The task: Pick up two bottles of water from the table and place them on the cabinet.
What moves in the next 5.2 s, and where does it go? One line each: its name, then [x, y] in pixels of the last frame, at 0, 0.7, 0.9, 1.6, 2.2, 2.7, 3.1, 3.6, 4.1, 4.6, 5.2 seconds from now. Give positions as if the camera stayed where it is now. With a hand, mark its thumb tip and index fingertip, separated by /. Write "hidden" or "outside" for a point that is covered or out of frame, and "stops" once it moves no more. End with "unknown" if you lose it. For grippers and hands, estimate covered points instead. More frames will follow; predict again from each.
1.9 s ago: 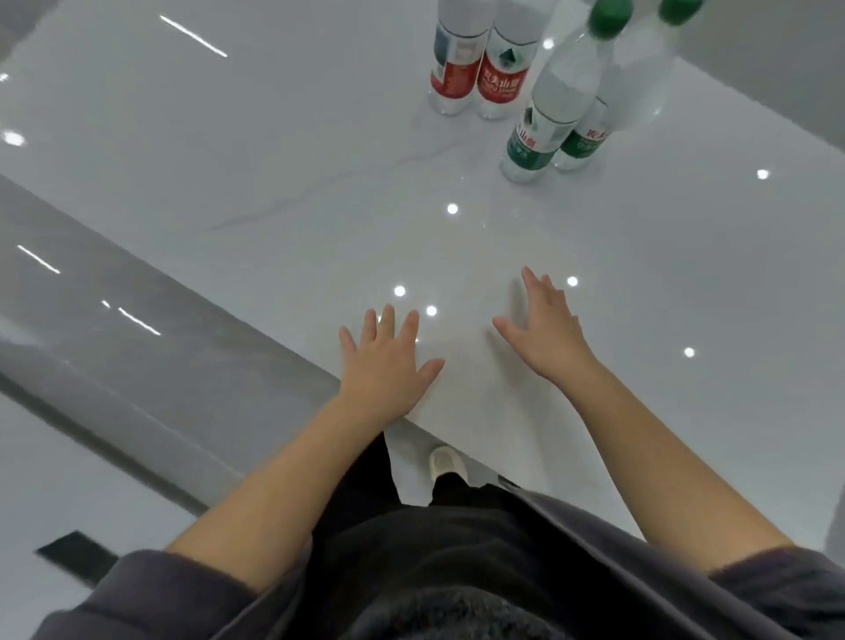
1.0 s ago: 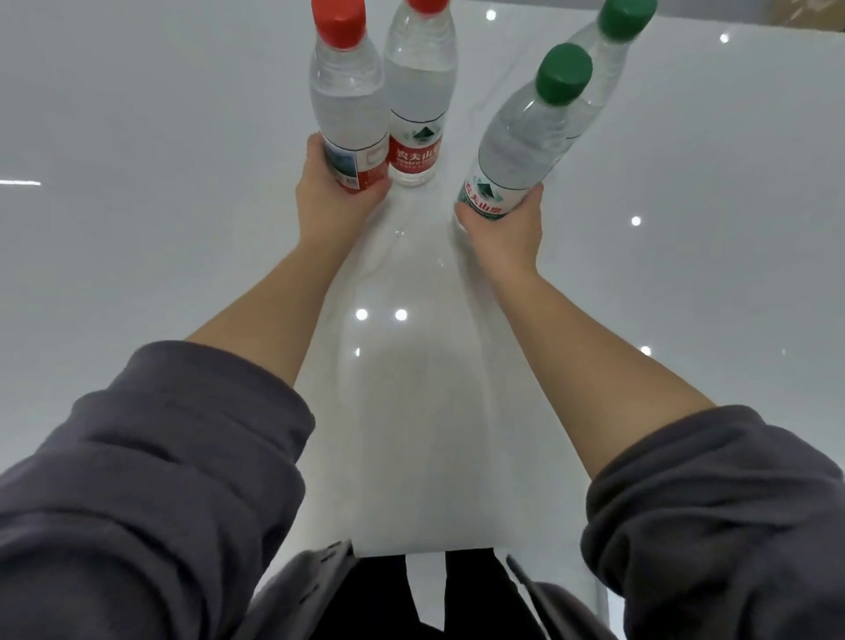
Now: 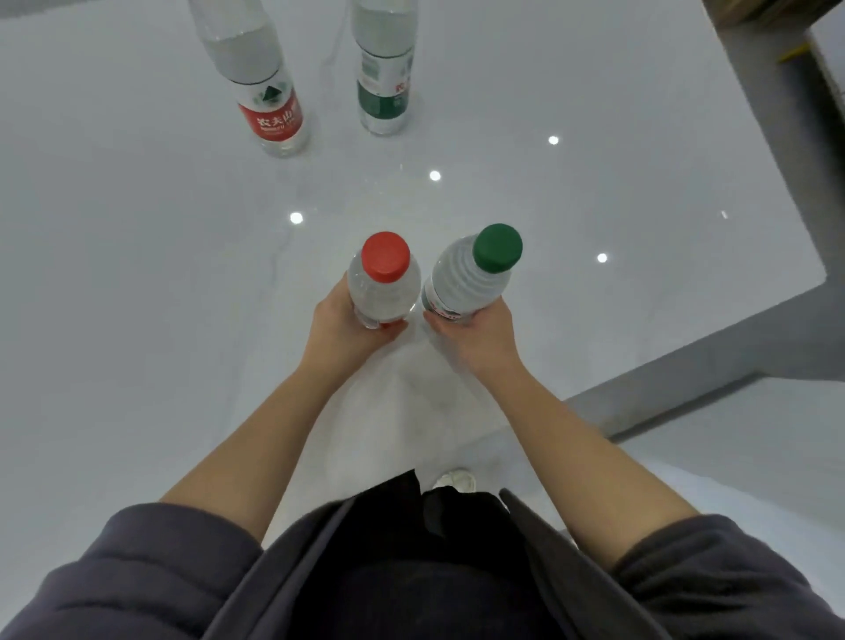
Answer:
red-capped water bottle: [384, 281] outside outside hidden hidden hidden hidden hidden outside outside outside
green-capped water bottle: [469, 274] outside outside hidden hidden hidden hidden hidden outside outside outside
left hand: [406, 319]/[381, 292] outside/[840, 580] outside unknown
right hand: [424, 312]/[447, 283] outside outside unknown

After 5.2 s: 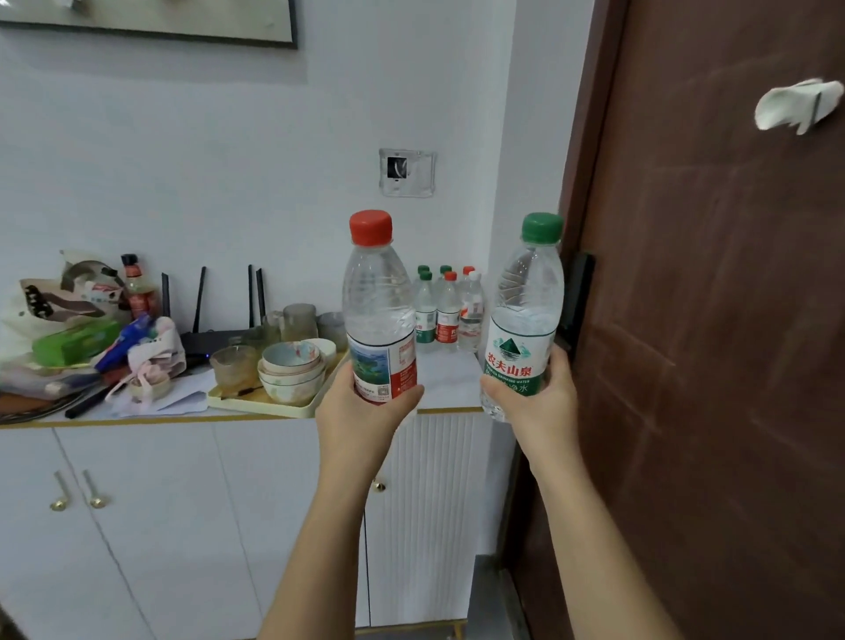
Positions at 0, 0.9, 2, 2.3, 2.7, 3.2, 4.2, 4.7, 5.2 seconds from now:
red-capped water bottle: [379, 317] [440, 330] [452, 332] [451, 331] [447, 329] [447, 329] hidden hidden hidden
green-capped water bottle: [523, 318] [483, 347] [484, 343] [482, 342] [472, 338] [472, 338] hidden hidden hidden
left hand: [422, 389]/[389, 360] [451, 353]/[440, 344] [458, 356]/[443, 347] [460, 355]/[442, 348] [442, 377]/[410, 365] [404, 461]/[355, 459] outside unknown
right hand: [480, 380]/[523, 336] [459, 353]/[477, 339] [465, 353]/[473, 335] [463, 353]/[475, 337] [461, 378]/[474, 357] [403, 444]/[389, 410] outside unknown

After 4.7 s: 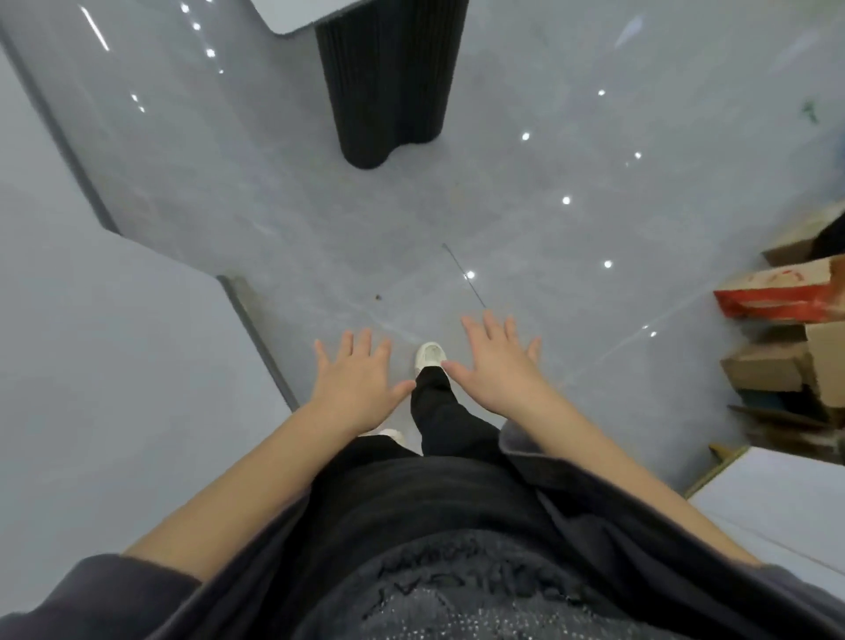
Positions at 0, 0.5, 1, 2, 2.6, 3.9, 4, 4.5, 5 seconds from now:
left hand: [413, 374]/[386, 329] [345, 219]/[305, 197] [200, 3]/outside outside outside outside outside outside outside
right hand: [444, 355]/[466, 308] [366, 192]/[369, 148] [228, 4]/outside outside outside outside outside outside unknown

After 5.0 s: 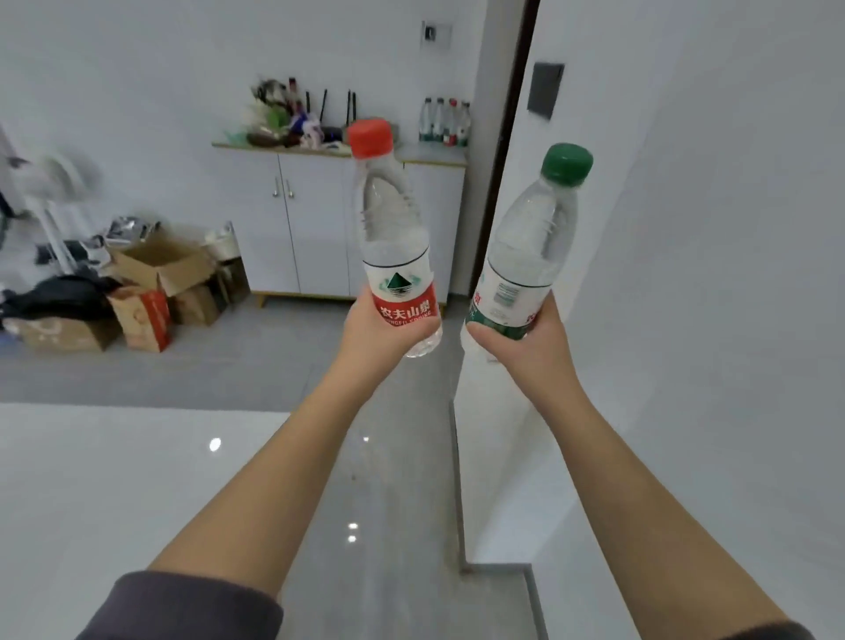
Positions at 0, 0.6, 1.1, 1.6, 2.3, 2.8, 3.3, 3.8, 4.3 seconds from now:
red-capped water bottle: [395, 240] [352, 34] outside [385, 32] [400, 46] [388, 35] [400, 63] [426, 80] [424, 108]
green-capped water bottle: [523, 255] [494, 46] [469, 31] [458, 55] [452, 58] [428, 54] [435, 74] [452, 88] [445, 118]
left hand: [440, 328]/[415, 290] [405, 149]/[369, 105] [387, 98]/[354, 58] [413, 96]/[388, 69] [417, 91]/[400, 74] [402, 75]/[391, 61] [412, 94]/[402, 82] [433, 106]/[424, 96] [431, 128]/[425, 122]
right hand: [468, 329]/[502, 288] [438, 140]/[482, 81] [422, 109]/[469, 63] [429, 103]/[458, 71] [430, 95]/[451, 72] [411, 85]/[428, 66] [420, 99]/[435, 84] [440, 106]/[453, 95] [434, 132]/[445, 124]

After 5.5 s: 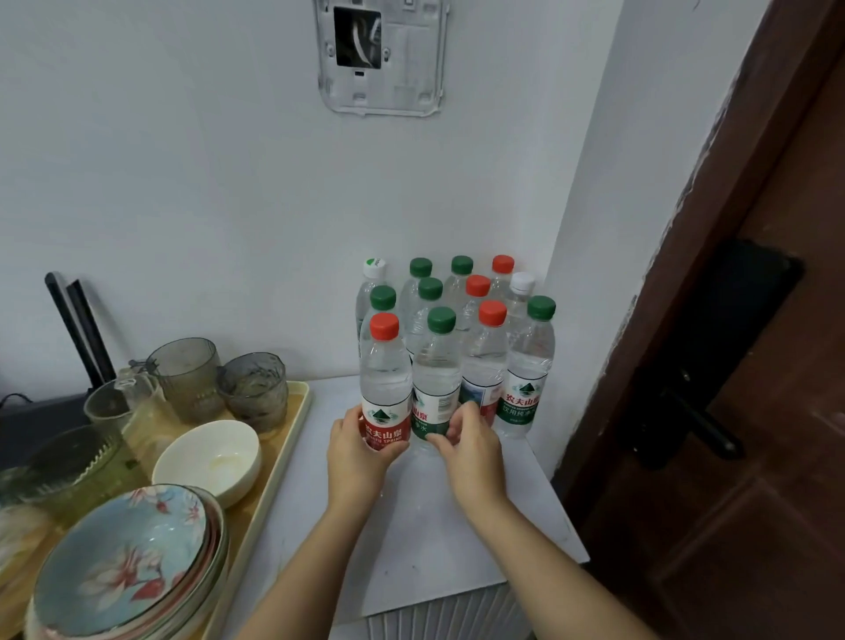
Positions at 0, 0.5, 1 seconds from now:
left hand: [406, 446]/[374, 412] [413, 414]/[363, 378] [434, 290]/[421, 263]
right hand: [428, 438]/[453, 433] [435, 418]/[453, 415] [442, 347]/[445, 294]

